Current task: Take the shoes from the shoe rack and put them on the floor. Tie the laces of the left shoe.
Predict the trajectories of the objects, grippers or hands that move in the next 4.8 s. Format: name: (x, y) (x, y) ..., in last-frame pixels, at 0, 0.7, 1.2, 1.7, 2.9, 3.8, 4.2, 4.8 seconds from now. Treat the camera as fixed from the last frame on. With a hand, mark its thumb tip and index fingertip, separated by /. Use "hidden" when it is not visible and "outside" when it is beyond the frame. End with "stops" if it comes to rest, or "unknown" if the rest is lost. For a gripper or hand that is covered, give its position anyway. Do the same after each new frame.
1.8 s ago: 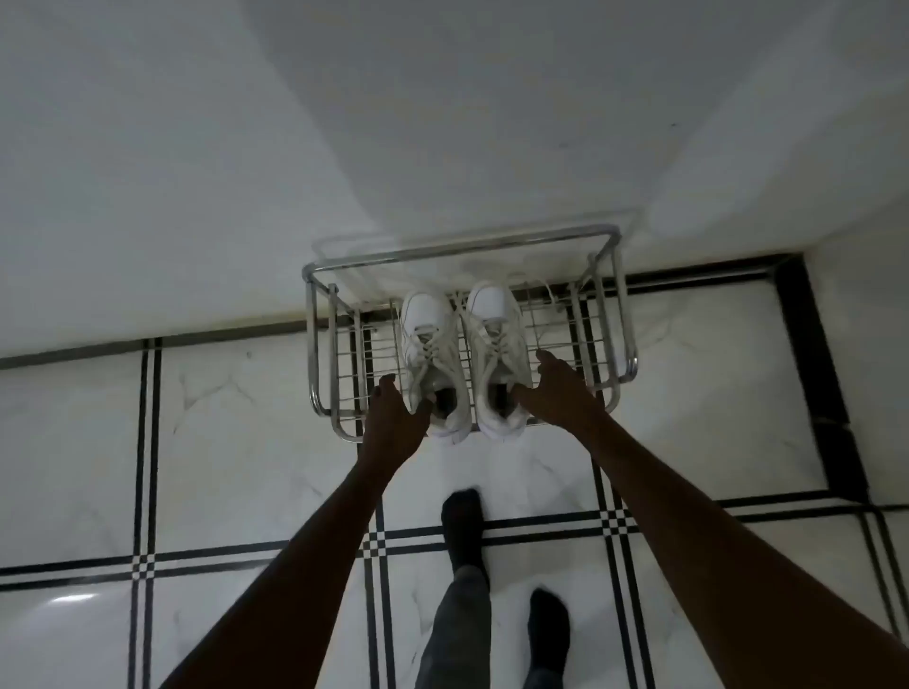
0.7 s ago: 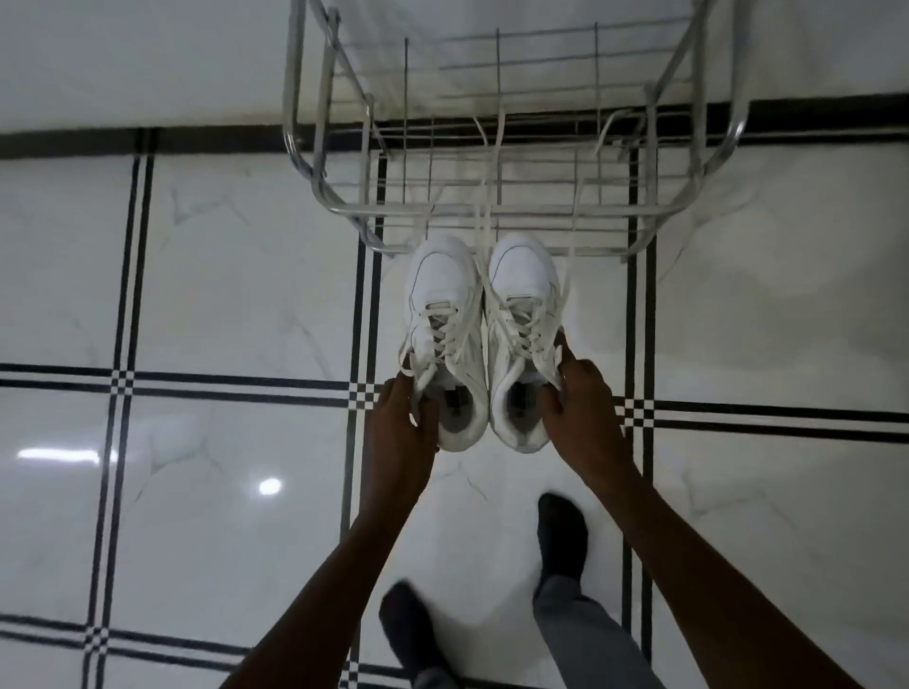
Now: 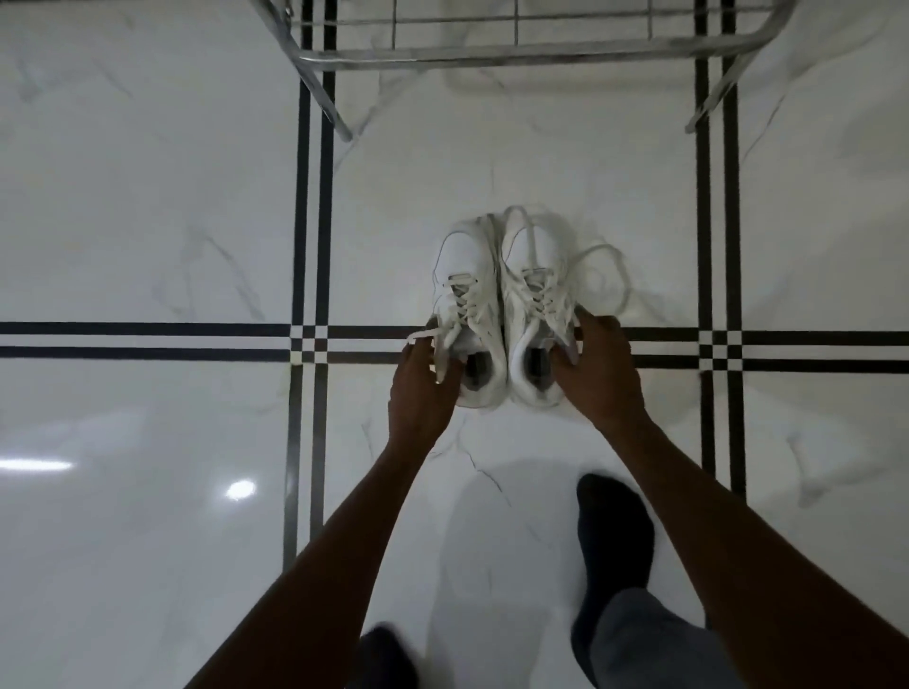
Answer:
white lace-up sneaker: (469, 314) (461, 328) (448, 338) (439, 344) (417, 359) (419, 350) (420, 344) (426, 338)
left hand: (459, 356)/(445, 341) (427, 313)/(420, 327) (417, 313)/(404, 320) (397, 301)/(413, 315) (360, 255)/(349, 212) (385, 287)/(370, 243) (347, 290)/(339, 293) (389, 335)/(396, 311)
right hand: (551, 346)/(570, 311) (478, 303)/(478, 304) (472, 302)/(482, 295) (446, 283)/(446, 285) (385, 313)/(394, 325) (408, 289)/(420, 281) (418, 285)/(430, 286) (446, 320)/(437, 300)

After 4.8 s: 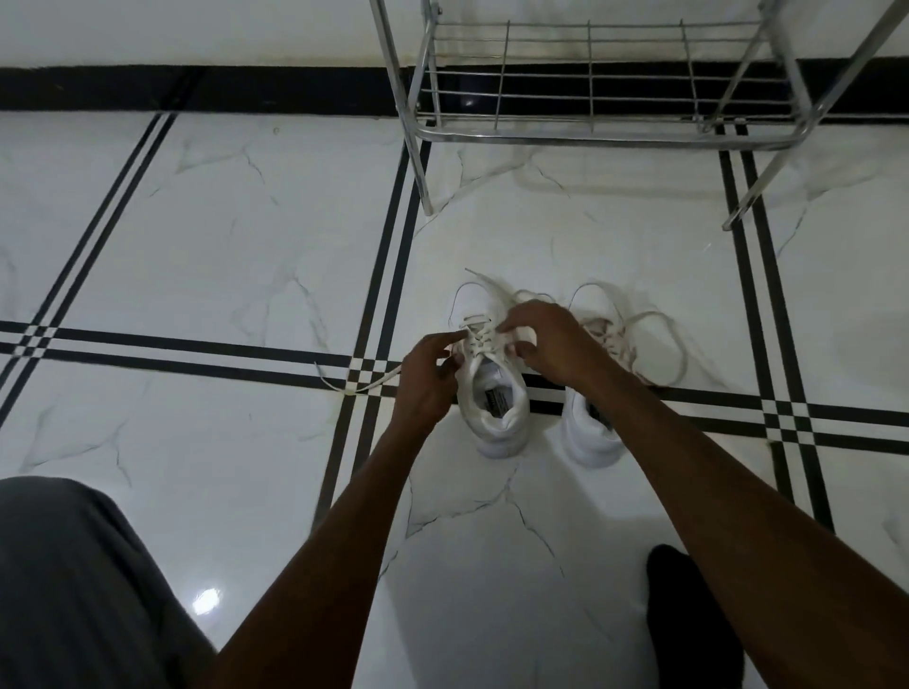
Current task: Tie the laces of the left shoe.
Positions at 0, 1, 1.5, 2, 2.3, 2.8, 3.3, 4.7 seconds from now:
left hand: (454, 362)/(465, 340) (455, 351)/(460, 340) (443, 375)/(453, 363) (440, 381)/(450, 369) (438, 315)/(462, 348) (467, 316)/(484, 306) (467, 332)/(475, 295) (436, 349)/(438, 351)
right hand: (513, 351)/(505, 331) (528, 352)/(516, 349) (533, 354)/(524, 356) (515, 352)/(520, 359) (521, 304)/(510, 325) (502, 320)/(491, 299) (474, 317)/(476, 319) (549, 328)/(562, 336)

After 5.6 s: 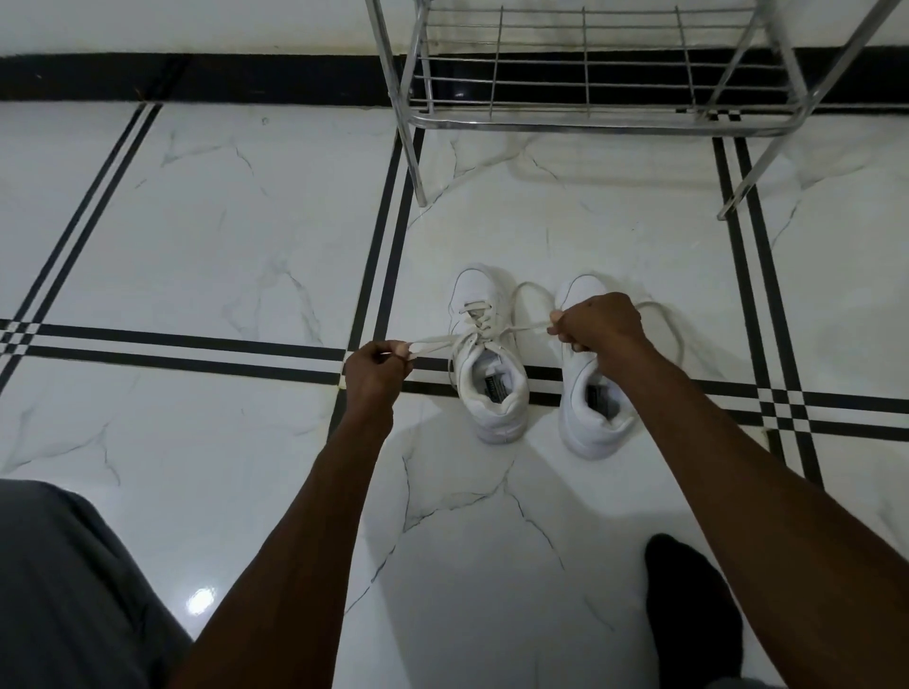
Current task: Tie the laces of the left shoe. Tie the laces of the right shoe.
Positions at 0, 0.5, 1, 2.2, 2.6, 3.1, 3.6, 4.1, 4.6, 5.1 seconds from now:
white lace-up sneaker: (486, 355) (486, 358) (486, 358) (459, 352) stops
left hand: (405, 348)/(407, 348) (432, 351)/(428, 319) (424, 365)/(443, 353) (442, 309)/(433, 301) (602, 340)/(583, 369) (599, 338)/(592, 343) (565, 336)/(566, 333) (582, 304)/(569, 334) (588, 272)/(592, 321) (586, 305)/(573, 280)
right hand: (555, 316)/(552, 334) (523, 332)/(514, 300) (542, 338)/(516, 335) (500, 340)/(510, 329) (644, 323)/(656, 358) (605, 331)/(612, 334) (625, 335)/(630, 339) (616, 310)/(613, 316) (581, 303)/(581, 321) (611, 307)/(617, 297)

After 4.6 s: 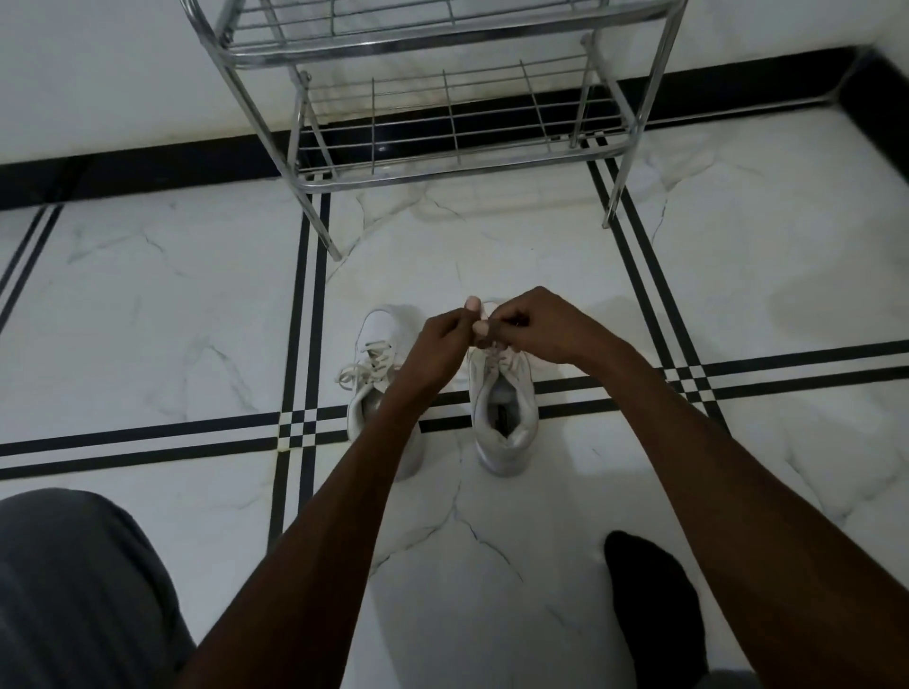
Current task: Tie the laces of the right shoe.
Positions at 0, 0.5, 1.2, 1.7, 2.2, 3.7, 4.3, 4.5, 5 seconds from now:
left hand: (477, 298)/(495, 340) (488, 327)/(476, 305) (415, 349)/(404, 322) (456, 387)/(470, 378) (461, 366)/(473, 357) (462, 362)/(459, 380) (477, 325)/(487, 330) (477, 333)/(490, 321) (488, 346)/(483, 315)
right hand: (475, 326)/(481, 342) (506, 325)/(510, 314) (544, 343)/(569, 343) (539, 373)/(528, 368) (533, 364)/(530, 366) (534, 360)/(538, 379) (510, 335)/(496, 311) (502, 337)/(511, 321) (489, 325)/(488, 332)

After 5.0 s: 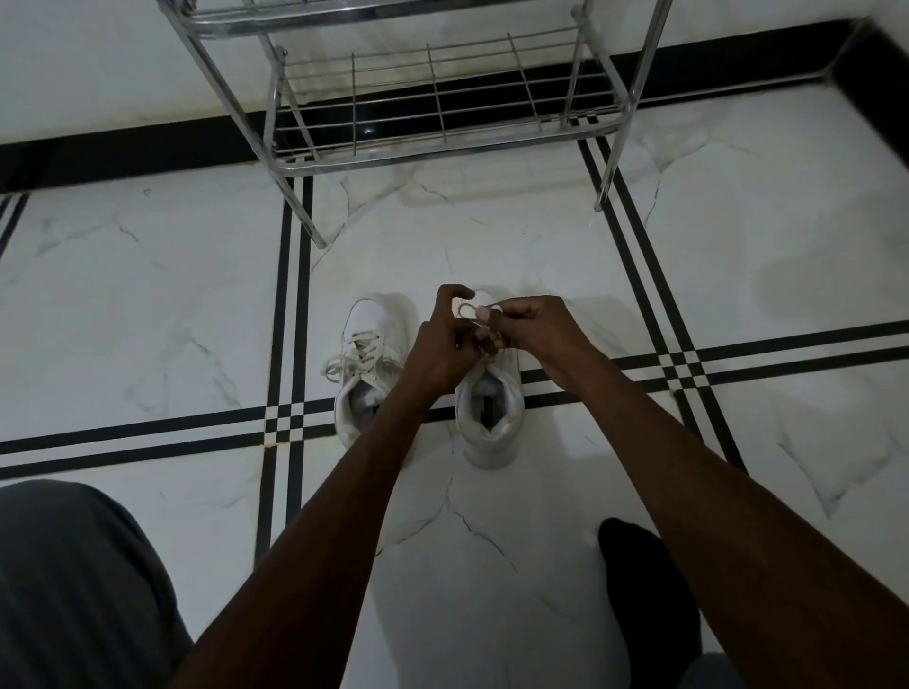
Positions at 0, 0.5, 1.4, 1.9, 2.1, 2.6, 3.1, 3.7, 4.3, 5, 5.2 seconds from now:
white lace-up sneaker: (489, 379) (487, 379) (486, 376) (487, 378) (487, 377) (490, 377) (489, 377) (490, 376) (491, 373) (454, 366) (448, 367)
left hand: (477, 335)/(472, 303) (467, 334)/(458, 303) (418, 378)/(424, 373) (403, 363)/(417, 360) (393, 384)/(410, 374) (402, 377)/(413, 367) (390, 385)/(407, 373) (442, 386)/(459, 369) (436, 404)/(448, 383) (368, 382)/(357, 383) (366, 405)/(350, 378)
right hand: (478, 313)/(477, 320) (488, 339)/(487, 329) (536, 357)/(538, 362) (534, 348)/(540, 340) (540, 355)/(547, 351) (549, 350)/(555, 344) (565, 355)/(561, 351) (526, 360)/(520, 360) (539, 380)/(538, 381) (464, 383)/(471, 349) (458, 379)/(472, 339)

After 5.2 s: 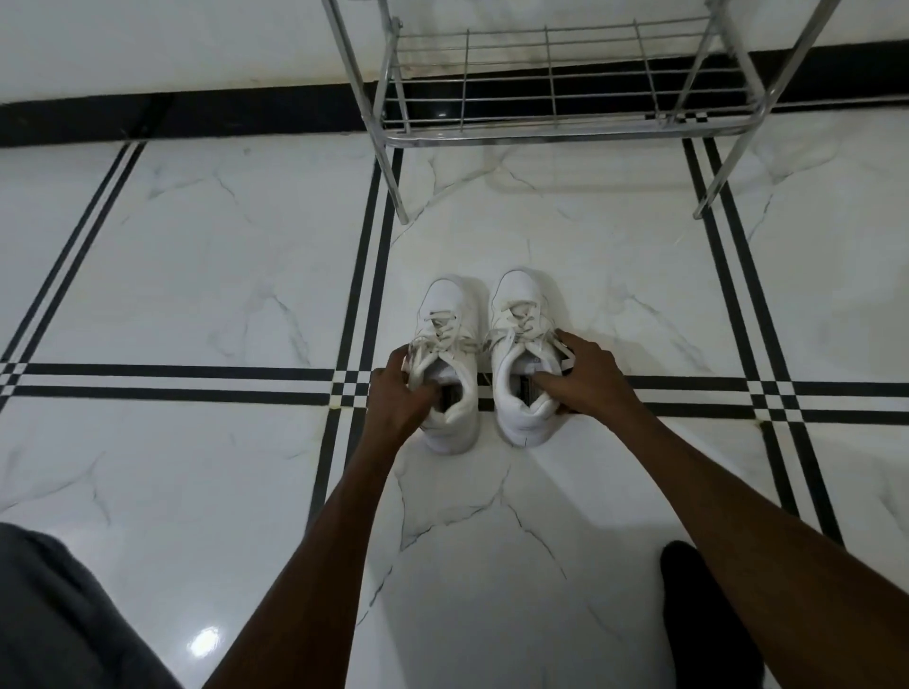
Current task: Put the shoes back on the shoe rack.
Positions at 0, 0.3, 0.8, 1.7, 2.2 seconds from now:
white lace-up sneaker: (445, 365) (456, 353) (508, 178) outside outside
white lace-up sneaker: (523, 358) (524, 350) (631, 182) outside outside
left hand: (437, 382)/(422, 354) (432, 369)/(431, 347) (471, 220)/(453, 176) outside outside
right hand: (533, 371)/(550, 334) (534, 366)/(555, 326) (663, 234)/(688, 167) outside outside

